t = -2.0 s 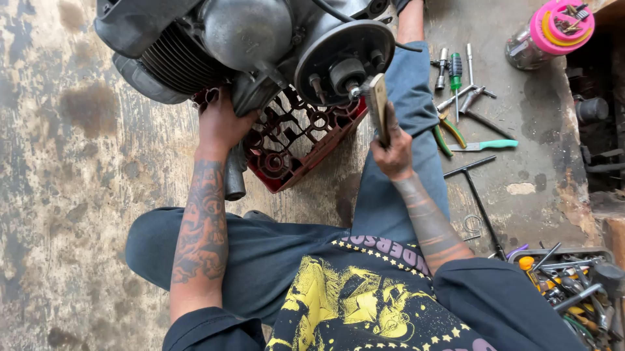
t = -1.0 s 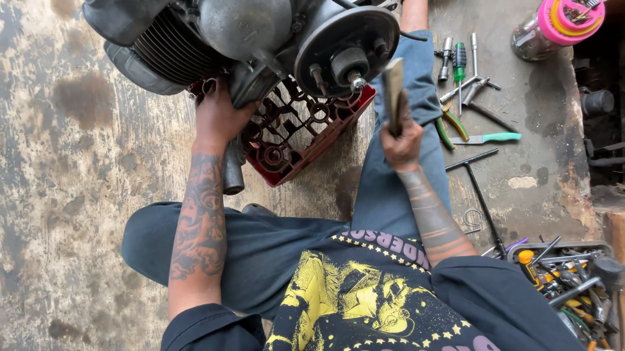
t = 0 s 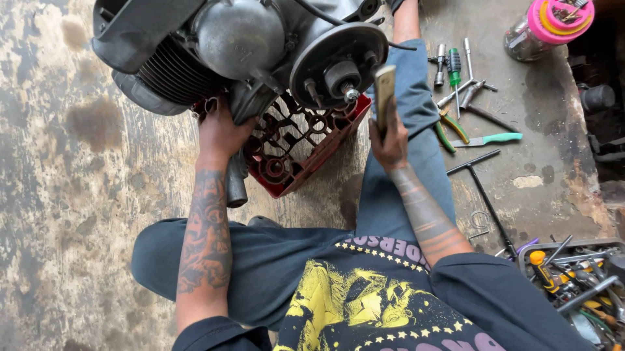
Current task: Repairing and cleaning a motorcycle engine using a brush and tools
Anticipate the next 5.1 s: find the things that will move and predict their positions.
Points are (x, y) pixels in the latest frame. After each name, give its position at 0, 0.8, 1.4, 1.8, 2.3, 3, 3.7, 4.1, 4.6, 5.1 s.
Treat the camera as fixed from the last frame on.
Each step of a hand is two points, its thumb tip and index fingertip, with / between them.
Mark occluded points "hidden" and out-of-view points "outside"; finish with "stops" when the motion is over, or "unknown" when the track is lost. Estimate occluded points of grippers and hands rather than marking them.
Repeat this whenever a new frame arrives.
wooden-handled wire brush: (384, 103) (381, 101) (392, 93) (395, 95) (378, 102) (377, 102) (377, 102) (380, 97) (371, 104) (381, 99)
right hand: (368, 122)/(389, 98) (368, 121)/(388, 92) (375, 120)/(390, 88) (377, 122)/(394, 88) (361, 136)/(384, 97) (362, 134)/(386, 94) (362, 135)/(385, 94) (363, 132)/(387, 88) (358, 138)/(379, 95) (359, 132)/(389, 91)

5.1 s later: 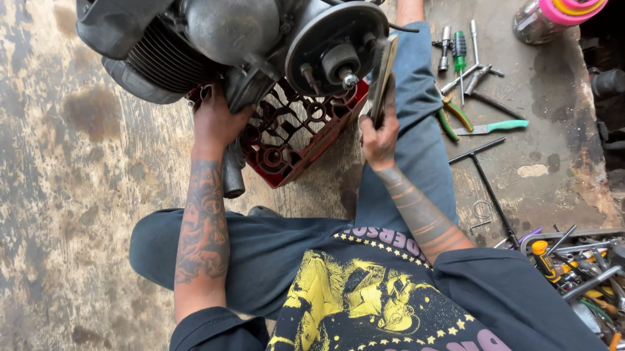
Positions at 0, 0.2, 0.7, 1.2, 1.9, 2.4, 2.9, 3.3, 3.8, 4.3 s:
wooden-handled wire brush: (382, 84) (386, 75) (371, 77) (373, 77) (375, 95) (382, 73) (376, 91) (370, 98) (382, 84) (374, 99)
right hand: (360, 119)/(390, 76) (371, 105)/(392, 70) (361, 100)/(386, 66) (368, 104)/(385, 70) (375, 106)/(377, 87) (382, 83)/(369, 79) (386, 105)/(369, 94) (375, 106)/(359, 110) (390, 94)/(366, 103) (382, 101)/(362, 117)

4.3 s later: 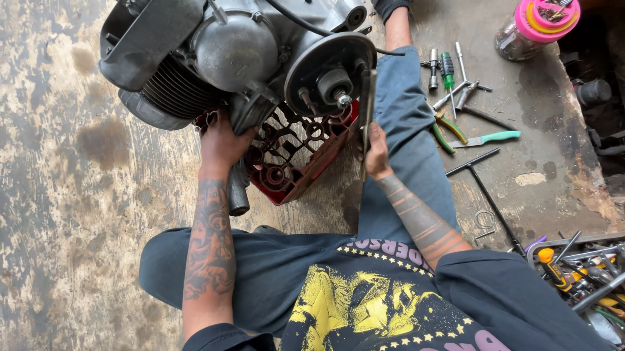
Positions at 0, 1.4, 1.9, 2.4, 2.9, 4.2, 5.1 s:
wooden-handled wire brush: (368, 119) (372, 115) (374, 110) (372, 114) (375, 104) (381, 104) (384, 103)
right hand: (377, 121)/(358, 136) (379, 116)/(359, 129) (383, 113)/(360, 126) (378, 117)/(356, 129) (372, 120)/(363, 119) (378, 114)/(374, 118) (383, 113)/(378, 120)

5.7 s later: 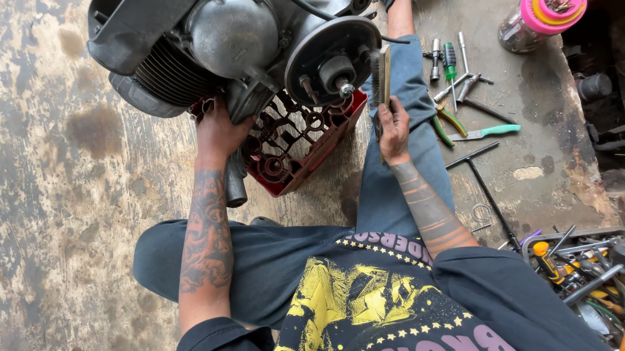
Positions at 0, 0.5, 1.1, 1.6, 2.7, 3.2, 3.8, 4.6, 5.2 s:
wooden-handled wire brush: (384, 92) (388, 95) (359, 103) (364, 105) (369, 101) (370, 96) (362, 101) (363, 106) (369, 113)
left hand: (250, 119)/(221, 97) (252, 120)/(223, 103) (252, 119)/(223, 101) (250, 118)/(223, 99) (250, 116)/(219, 98) (250, 115)/(219, 97) (251, 114)/(219, 95) (255, 112)/(222, 92) (259, 105)/(230, 81)
right hand: (385, 102)/(378, 111) (394, 102)/(382, 106) (348, 123)/(360, 104) (353, 126)/(355, 113) (361, 110)/(357, 114) (361, 113)/(358, 117) (351, 119)/(355, 122) (353, 126)/(357, 122) (358, 129)/(368, 131)

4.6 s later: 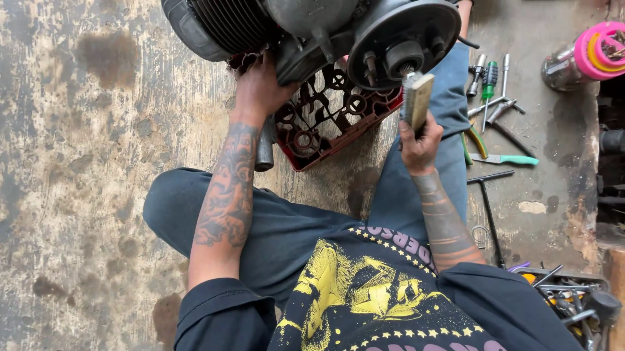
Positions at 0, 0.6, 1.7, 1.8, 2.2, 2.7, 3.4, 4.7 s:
wooden-handled wire brush: (416, 105) (419, 114) outside outside hidden outside outside outside
left hand: (296, 82)/(267, 52) (301, 76)/(276, 43) (296, 73)/(280, 65) (294, 70)/(273, 48) (262, 105)/(252, 93) (83, 57)/(20, 20) outside outside
right hand: (402, 123)/(403, 120) (404, 127)/(411, 132) outside outside unknown

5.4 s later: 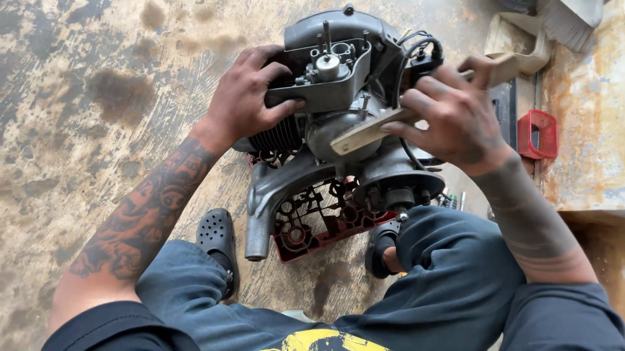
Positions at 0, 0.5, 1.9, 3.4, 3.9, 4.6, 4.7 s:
wooden-handled wire brush: (420, 105) (396, 133) (427, 113) (420, 130) (406, 139) (395, 143) (435, 111)
right hand: (382, 122)/(411, 110) (366, 142)/(383, 134) (387, 125)/(416, 109) (390, 145)/(416, 136) (381, 153)/(401, 143) (369, 157)/(376, 138) (402, 128)/(423, 114)

